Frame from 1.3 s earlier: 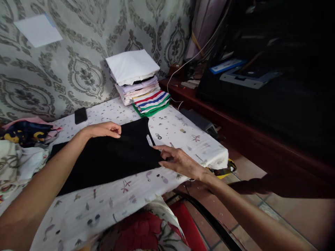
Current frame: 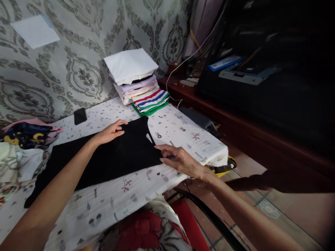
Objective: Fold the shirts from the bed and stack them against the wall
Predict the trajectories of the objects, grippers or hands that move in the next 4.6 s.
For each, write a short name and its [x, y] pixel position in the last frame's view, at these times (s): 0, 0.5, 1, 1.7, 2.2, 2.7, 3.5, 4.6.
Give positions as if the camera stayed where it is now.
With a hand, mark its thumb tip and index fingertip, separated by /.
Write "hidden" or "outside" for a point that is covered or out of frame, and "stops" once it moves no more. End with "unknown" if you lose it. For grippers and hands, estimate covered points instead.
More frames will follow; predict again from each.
black shirt: [104, 155] [97, 152] [96, 157] [96, 157] [103, 157] [103, 157] [104, 156] [107, 157]
left hand: [125, 132]/[127, 126] [132, 139]/[136, 137] [149, 163]/[158, 156] [135, 156]/[140, 143] [83, 168]/[82, 165] [41, 182]/[45, 175] [73, 167]/[77, 157] unknown
right hand: [161, 158]/[153, 147] [175, 142]/[167, 138] [162, 162]/[160, 157] [146, 154]/[145, 151] [118, 145]/[118, 136] stops

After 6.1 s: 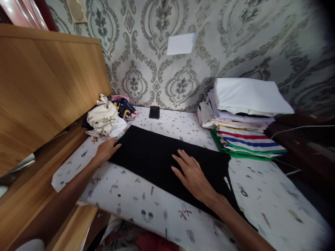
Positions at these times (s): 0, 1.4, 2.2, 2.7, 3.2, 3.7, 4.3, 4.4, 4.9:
black shirt: [160, 162] [179, 167] [187, 172] [184, 169] [187, 170] [189, 169] [184, 172] stops
left hand: [120, 144]/[116, 145] [150, 168]/[156, 167] [172, 177]/[176, 179] [178, 192]/[183, 188] [143, 173]/[148, 159] [136, 176]/[141, 164] [163, 135]/[161, 134] [163, 135]/[161, 133] [168, 129]/[164, 131]
right hand: [172, 165]/[170, 155] [168, 136]/[164, 134] [178, 139]/[175, 134] [183, 141]/[176, 137] [160, 156]/[166, 147] [158, 158]/[165, 148] [164, 155]/[174, 143] [163, 156]/[175, 144] [168, 153]/[175, 143]

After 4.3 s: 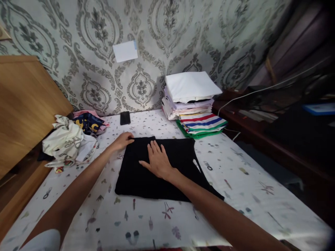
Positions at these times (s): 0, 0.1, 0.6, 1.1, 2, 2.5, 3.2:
left hand: [134, 140]/[133, 139] [135, 140]/[133, 139] [138, 132]/[136, 135] [153, 138]/[153, 137] [152, 137]/[153, 135] [147, 148]/[150, 140] [137, 152]/[134, 141]
right hand: [139, 160]/[147, 144] [139, 160]/[148, 145] [142, 156]/[147, 144] [159, 144]/[158, 135] [151, 145]/[152, 141] [149, 148]/[149, 139] [145, 154]/[148, 144]

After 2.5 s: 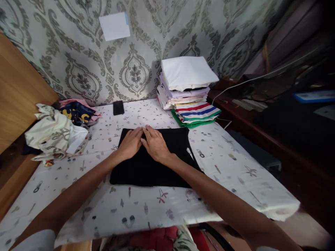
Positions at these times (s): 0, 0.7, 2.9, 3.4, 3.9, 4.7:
black shirt: [154, 160] [152, 159] [181, 159] [176, 161] stops
left hand: [141, 138]/[145, 130] [131, 143]/[128, 132] [191, 151]/[183, 137] [166, 135]/[170, 135] [158, 125]/[161, 127] [172, 177]/[174, 160]
right hand: [144, 138]/[143, 130] [139, 145]/[143, 134] unknown

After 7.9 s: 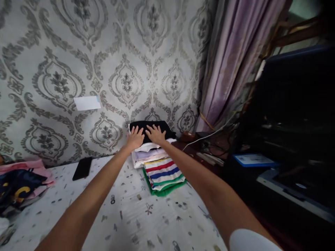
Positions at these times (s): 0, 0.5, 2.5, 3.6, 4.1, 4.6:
navy shirt with yellow lettering: [18, 190] [18, 190] [16, 215] outside hidden outside
left hand: [142, 134]/[142, 125] [142, 140]/[138, 133] [23, 164]/[17, 174] outside unknown
right hand: [148, 129]/[149, 124] [145, 132]/[146, 127] [3, 216]/[32, 198] outside unknown

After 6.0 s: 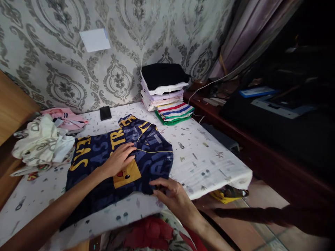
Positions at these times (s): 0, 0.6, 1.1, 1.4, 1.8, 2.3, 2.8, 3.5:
navy shirt with yellow lettering: [123, 162] [119, 159] [121, 168] [121, 164] [126, 166] [129, 168] [128, 153] [129, 152]
left hand: [135, 156]/[137, 150] [141, 164]/[145, 161] [153, 195]/[161, 196] [135, 178]/[142, 175] [116, 157]/[120, 151] [90, 140]/[92, 139] [88, 130]/[90, 128] [94, 135]/[91, 131]
right hand: [154, 190]/[148, 181] [186, 181]/[177, 183] [168, 186]/[157, 172] [185, 202]/[172, 194] [146, 136]/[142, 133] [134, 120]/[135, 118] [136, 110]/[135, 108] [138, 120]/[139, 116]

